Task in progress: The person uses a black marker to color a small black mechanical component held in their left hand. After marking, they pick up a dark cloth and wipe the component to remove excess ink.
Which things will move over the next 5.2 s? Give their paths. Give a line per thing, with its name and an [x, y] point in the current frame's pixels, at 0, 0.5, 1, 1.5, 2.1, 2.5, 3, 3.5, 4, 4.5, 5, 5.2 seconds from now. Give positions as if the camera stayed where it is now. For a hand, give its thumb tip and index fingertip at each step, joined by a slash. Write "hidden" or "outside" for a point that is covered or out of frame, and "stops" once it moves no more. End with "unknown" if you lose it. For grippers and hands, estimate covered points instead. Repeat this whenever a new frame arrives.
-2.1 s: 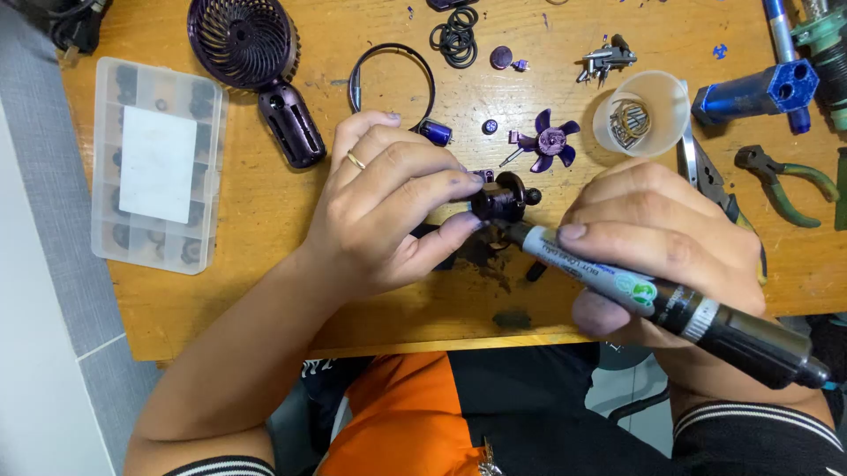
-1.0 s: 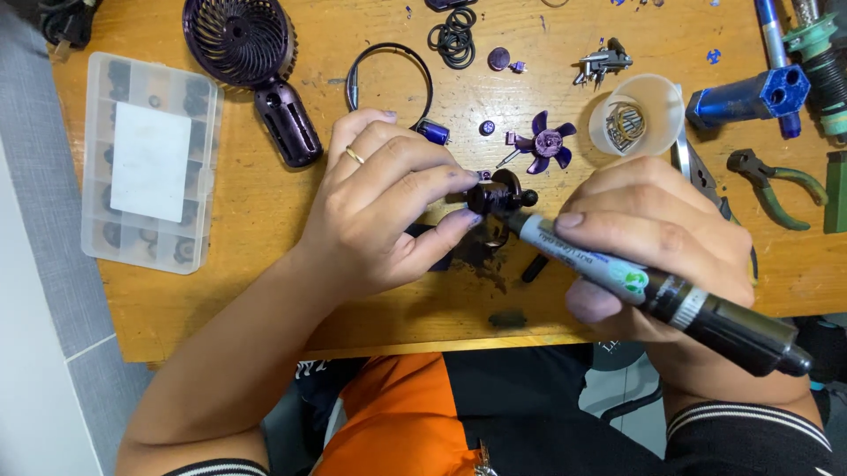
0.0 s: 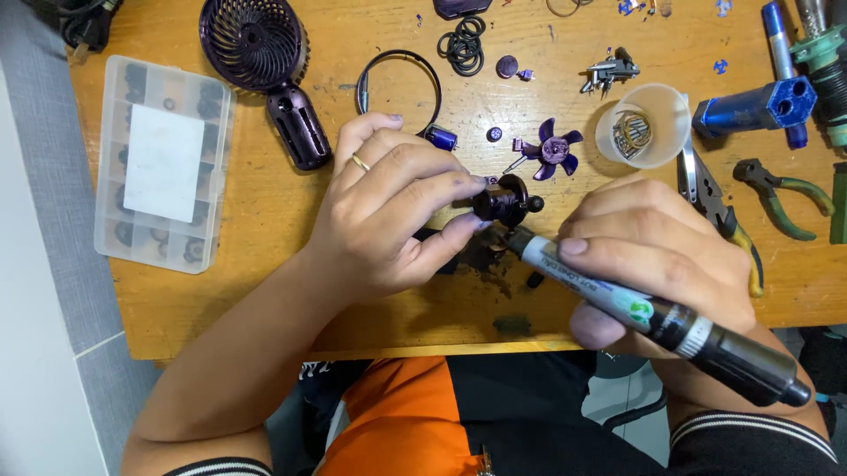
left hand: [483, 208]/[471, 189] [483, 211]/[471, 189] [480, 206]/[475, 191] [480, 204]/[466, 185] [484, 207]/[467, 184] [483, 206]/[467, 184] [482, 207]/[469, 184] [479, 204]/[465, 182] [481, 203]/[463, 183] [482, 197]/[466, 182] [471, 186]/[459, 172] [471, 185]/[452, 172]
right hand: [575, 329]/[567, 254] [587, 317]/[588, 248] [589, 308]/[583, 236] [577, 308]/[566, 239] [579, 303]/[576, 234] [579, 307]/[572, 234] [588, 291]/[580, 217] [580, 305]/[563, 231] [571, 304]/[559, 234] [558, 295]/[558, 223] [539, 290]/[548, 221] [535, 288]/[552, 222]

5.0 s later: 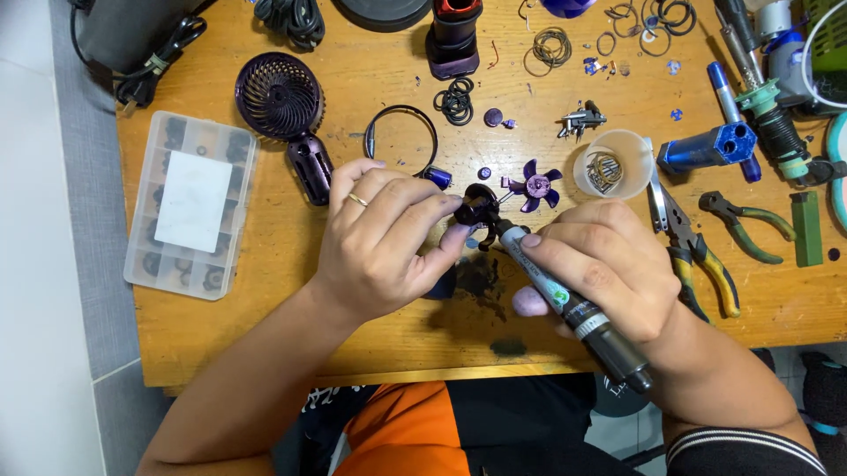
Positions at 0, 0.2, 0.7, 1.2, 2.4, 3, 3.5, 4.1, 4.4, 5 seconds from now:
left hand: [463, 215]/[453, 203] [463, 214]/[447, 203] [464, 216]/[447, 209] [464, 216]/[447, 209] [466, 223]/[455, 216] [472, 233]/[454, 210] [473, 235]/[462, 217] [482, 256]/[474, 196] [483, 263]/[481, 210] [470, 263]/[485, 214]
right hand: [524, 301]/[529, 242] [520, 299]/[531, 242] [516, 297]/[528, 242] [513, 295]/[526, 246] [526, 300]/[534, 254] [576, 241]/[601, 204] [527, 268]/[532, 265] [525, 242]/[569, 200] [534, 222]/[570, 161] [528, 241]/[548, 180]

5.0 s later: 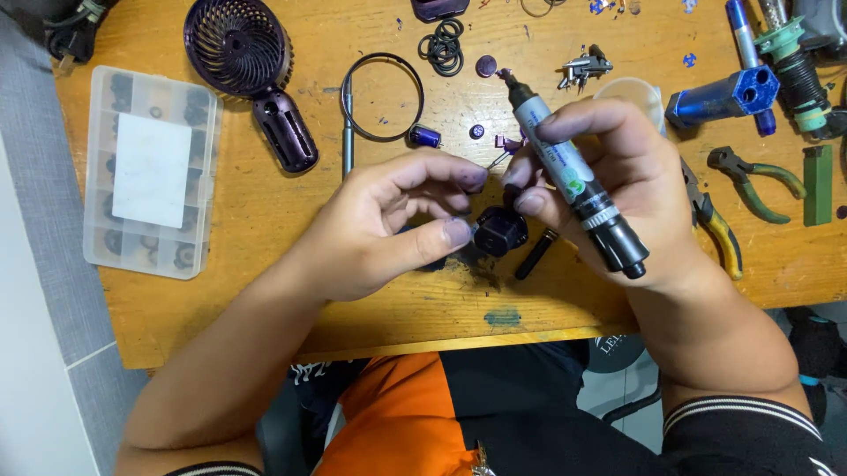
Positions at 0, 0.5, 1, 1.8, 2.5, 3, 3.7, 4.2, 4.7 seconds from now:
left hand: [462, 233]/[478, 177] [470, 261]/[495, 205] [459, 235]/[484, 191] [436, 190]/[459, 150] [440, 196]/[459, 166] [442, 195]/[459, 165] [447, 199]/[457, 162] [444, 200]/[460, 161] [446, 205]/[466, 167]
right hand: [527, 207]/[551, 135] [517, 220]/[538, 147] [658, 148]/[661, 95] [566, 284]/[552, 228] [538, 285]/[531, 234] [539, 286]/[536, 229] [526, 306]/[521, 240] [533, 307]/[522, 241] [559, 289]/[539, 228]

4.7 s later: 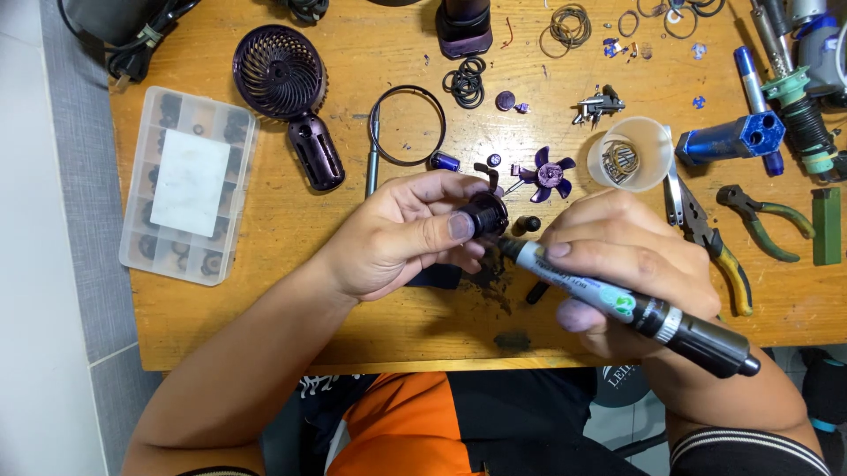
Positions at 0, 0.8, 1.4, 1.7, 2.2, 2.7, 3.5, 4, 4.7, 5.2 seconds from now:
right hand: [571, 312]/[553, 254] [575, 300]/[559, 245] [574, 306]/[554, 248] [571, 312]/[549, 256] [572, 308]/[554, 251] [576, 309]/[552, 253] [573, 303]/[554, 241] [558, 312]/[551, 253] [552, 321]/[543, 257] [546, 321]/[549, 256]

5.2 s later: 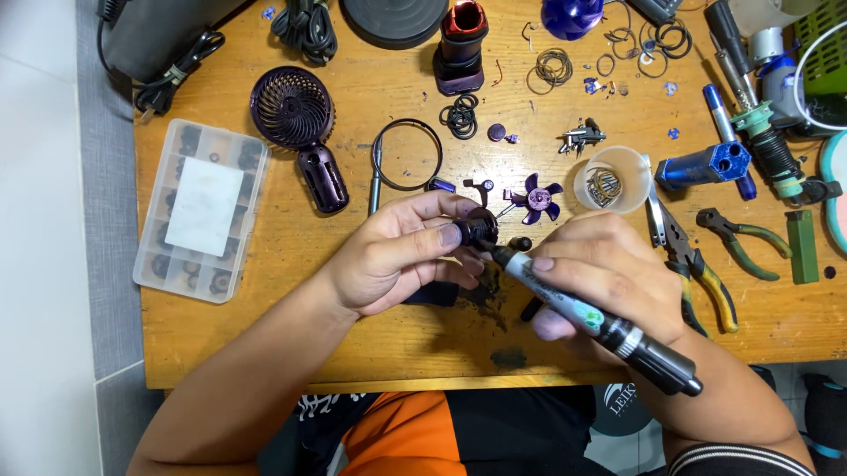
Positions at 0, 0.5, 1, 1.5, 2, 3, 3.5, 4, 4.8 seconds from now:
left hand: [456, 238]/[474, 216] [455, 238]/[475, 212] [456, 236]/[478, 217] [455, 237]/[471, 214] [456, 239]/[472, 214] [460, 239]/[459, 207] [455, 235]/[468, 202] stops
right hand: [536, 329]/[537, 269] [541, 322]/[540, 266] [546, 315]/[539, 260] [539, 325]/[534, 267] [542, 322]/[543, 265] [531, 306]/[538, 250] [532, 319]/[533, 265] [535, 322]/[540, 266] [529, 310]/[537, 256]

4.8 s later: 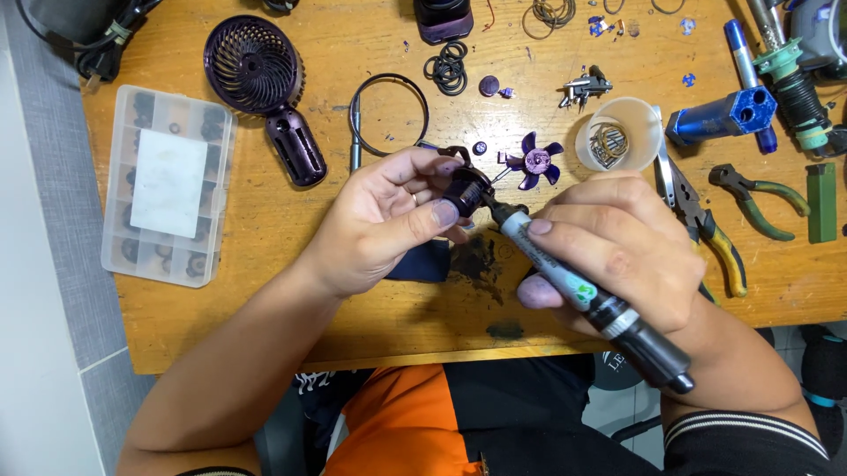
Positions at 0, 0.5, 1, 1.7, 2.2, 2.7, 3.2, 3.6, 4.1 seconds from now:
right hand: [524, 291]/[533, 229] [524, 293]/[531, 239] [535, 297]/[539, 245] [536, 286]/[548, 229] [539, 287]/[542, 229] [530, 285]/[546, 229] [535, 283]/[548, 229] [536, 302]/[538, 244] [544, 308]/[541, 243]

